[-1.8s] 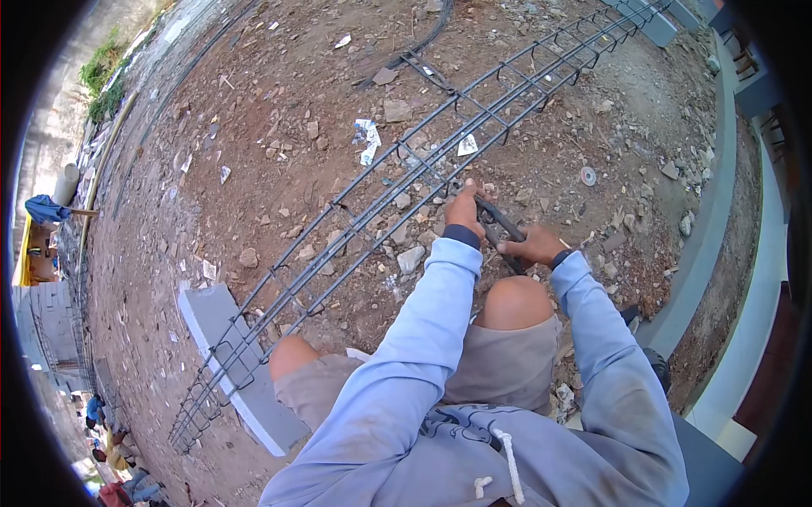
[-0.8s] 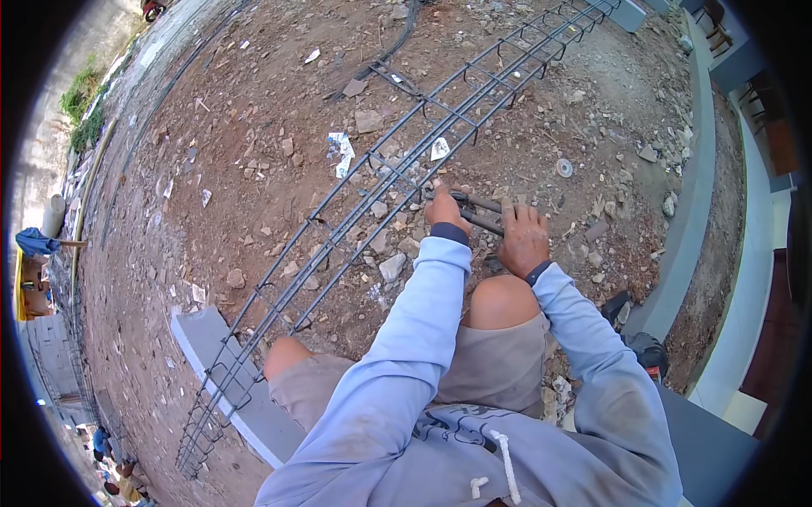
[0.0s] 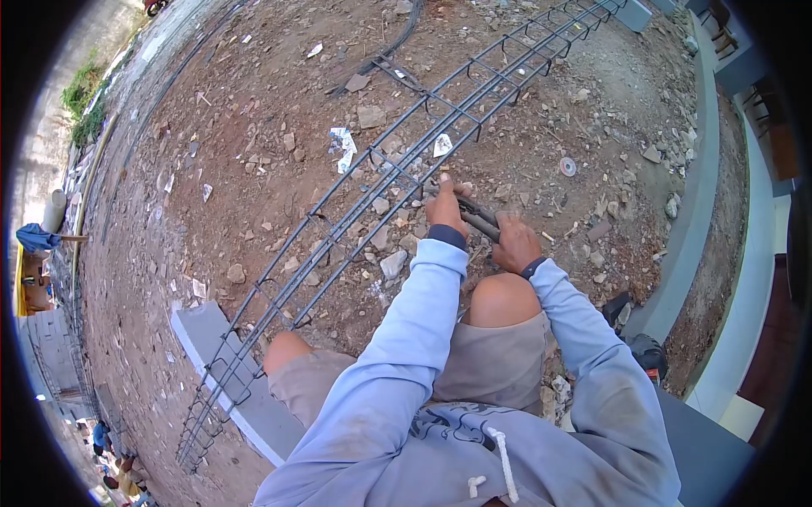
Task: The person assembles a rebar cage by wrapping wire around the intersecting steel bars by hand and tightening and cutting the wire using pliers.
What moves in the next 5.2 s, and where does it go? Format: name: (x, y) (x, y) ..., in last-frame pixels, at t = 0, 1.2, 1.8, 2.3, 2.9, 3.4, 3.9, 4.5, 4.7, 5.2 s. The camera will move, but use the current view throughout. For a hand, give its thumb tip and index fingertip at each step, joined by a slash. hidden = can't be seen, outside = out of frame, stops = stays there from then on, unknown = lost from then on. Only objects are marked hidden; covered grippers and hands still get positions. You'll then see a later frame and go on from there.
dark long-handled pliers: (475, 214) (465, 224) (455, 226) (462, 224) (470, 234) (476, 246) (478, 242) (486, 205) (439, 182) (186, 485)
short piece of thin tie wire: (431, 189) (423, 201) (420, 200) (422, 197) (426, 197) (425, 198) (419, 210) (325, 264) (194, 344) outside
left hand: (446, 179)/(454, 188) (429, 203)/(436, 209) (426, 204)/(428, 212) (427, 203)/(426, 213) (431, 204)/(425, 207) (433, 205)/(425, 207) (431, 220)/(423, 225) (333, 266)/(334, 273) (197, 350)/(208, 351) unknown
right hand: (490, 245)/(498, 227) (480, 256)/(472, 225) (464, 261)/(468, 252) (471, 256)/(465, 242) (474, 266)/(479, 260) (479, 279)/(479, 271) (484, 275)/(483, 264) (498, 233)/(501, 231) (448, 231)/(456, 220) outside/(209, 504)

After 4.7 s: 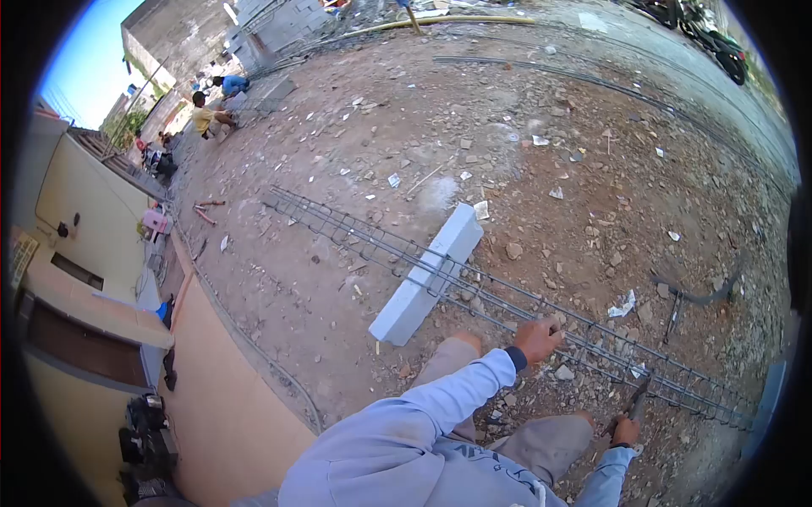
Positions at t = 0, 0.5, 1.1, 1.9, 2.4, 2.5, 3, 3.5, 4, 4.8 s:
dark long-handled pliers: (637, 402) (493, 361) (632, 447) outside (685, 438) (695, 422) (703, 388) (700, 397) stops
short piece of thin tie wire: (558, 324) (410, 298) (584, 378) (692, 434) (633, 431) (629, 428) (624, 433) (642, 425) stops
left hand: (562, 333)/(555, 333) (417, 307)/(412, 313) (594, 383)/(588, 390) (696, 436)/(691, 438) (636, 435)/(631, 437) (633, 431)/(628, 433) (627, 435)/(623, 435) (642, 418)/(641, 417) (655, 417)/(654, 418) (649, 415)/(645, 416)
right hand: (620, 416)/(622, 415) (500, 404)/(509, 391) (629, 478)/(634, 477) outside (676, 448)/(678, 450) (688, 428)/(691, 430) (694, 401)/(705, 400) (642, 430)/(640, 427) (650, 431)/(647, 430) (649, 432)/(648, 430)

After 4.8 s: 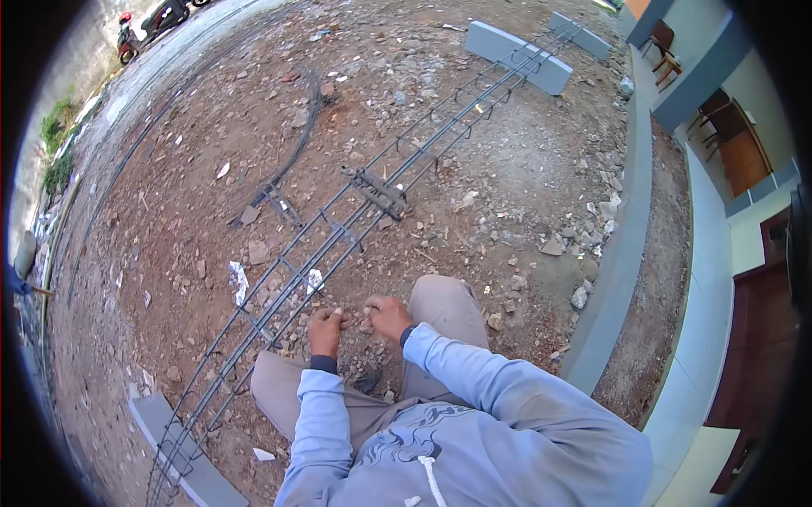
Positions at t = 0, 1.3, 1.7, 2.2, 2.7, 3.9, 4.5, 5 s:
short piece of thin tie wire: (351, 314) (324, 291) (320, 288) (320, 291) stops
left hand: (338, 308)/(341, 311) (313, 290)/(310, 303) (316, 290)/(306, 292) (316, 295)/(306, 282) (309, 296)/(310, 285) (312, 284)/(316, 294) (319, 297)/(314, 297) (319, 303)/(308, 297)
right hand: (368, 309)/(368, 308) (338, 296)/(331, 291) (332, 290)/(324, 288) (325, 290)/(323, 292) (325, 293)/(325, 289) (322, 292)/(332, 296) stops

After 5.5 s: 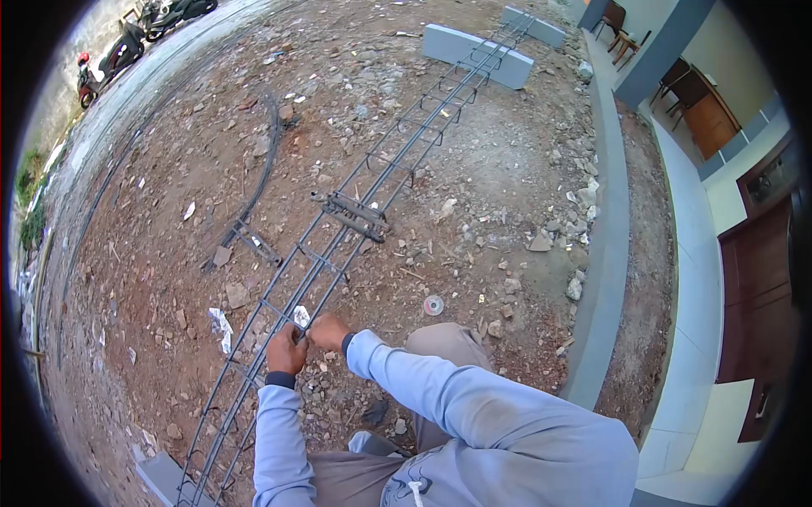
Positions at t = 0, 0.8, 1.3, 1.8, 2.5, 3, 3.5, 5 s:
left hand: (306, 338)/(296, 337) (295, 338)/(299, 328) (292, 328)/(287, 319) (296, 325)/(290, 322) (300, 320)/(305, 330) (296, 327)/(302, 322) (295, 328)/(292, 328) (297, 349)/(287, 328)

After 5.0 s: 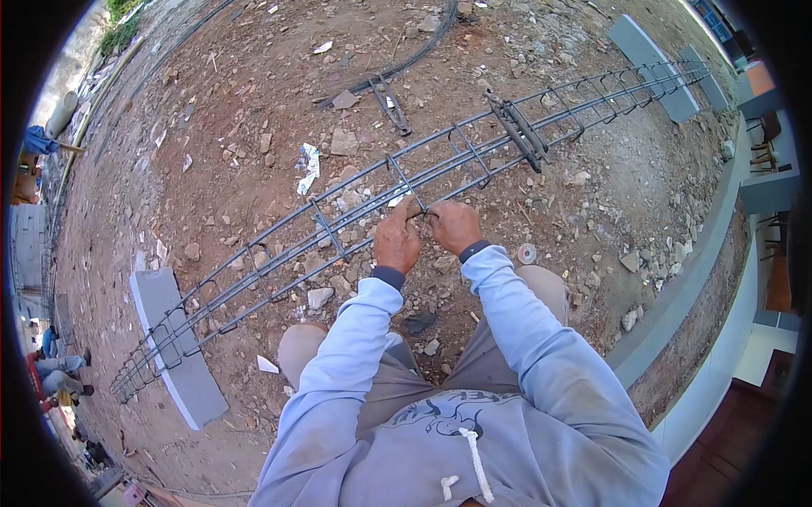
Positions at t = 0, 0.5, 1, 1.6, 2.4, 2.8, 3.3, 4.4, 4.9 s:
dark long-handled pliers: (518, 131) (518, 131) (518, 131) (510, 122) (494, 187) (465, 207) (448, 208) (406, 221) (424, 231)
short piece of thin tie wire: (424, 212) (407, 209) (406, 210) (421, 213) (419, 209) (420, 210) (418, 210) (434, 204) (427, 211)
left hand: (408, 224)/(411, 197) (409, 216)/(408, 198) (415, 216)/(409, 198) (424, 220)/(416, 210) (416, 216)/(416, 210) (418, 217)/(416, 211) (417, 215)/(416, 210) (424, 200)/(422, 190) (416, 204)/(416, 195)
right hand: (432, 218)/(433, 213) (420, 218)/(421, 212) (418, 218)/(419, 212) (520, 151)/(532, 138) (507, 228)/(505, 203) (507, 225)/(496, 184) (481, 211)/(459, 173) (414, 245)/(401, 208) (441, 251)/(448, 235)

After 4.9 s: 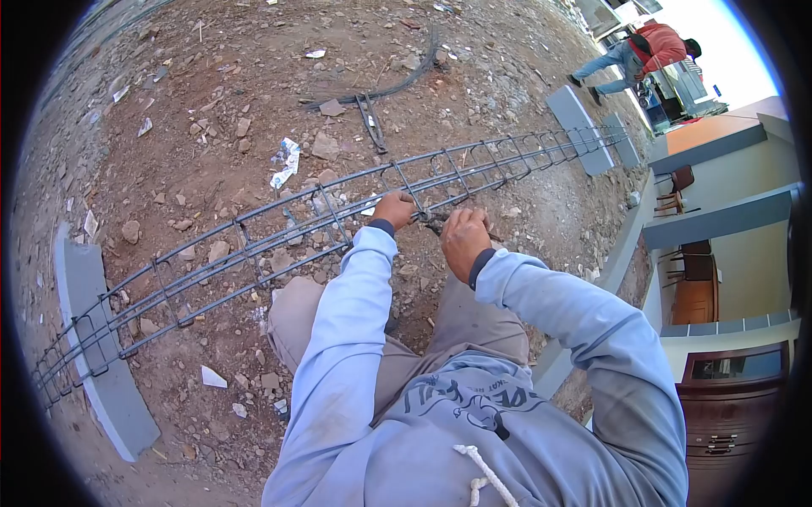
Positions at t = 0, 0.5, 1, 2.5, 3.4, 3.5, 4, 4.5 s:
dark long-handled pliers: (439, 224) (441, 234) (468, 262) (475, 237) (471, 262) (478, 268) (484, 234) (477, 227)
left hand: (413, 208)/(409, 201) (393, 209)/(394, 206) (437, 226)/(435, 240) (357, 293)/(356, 299) (411, 295)/(400, 298) (429, 290)/(415, 290) (284, 412)/(274, 408) (322, 385)/(316, 385)
right hand: (458, 239)/(463, 228) (447, 256)/(454, 252) (456, 249)/(453, 259) (478, 273)/(466, 266) (480, 265)/(457, 263) (486, 265)/(461, 260) (487, 219)/(479, 226) (463, 268)/(464, 247)

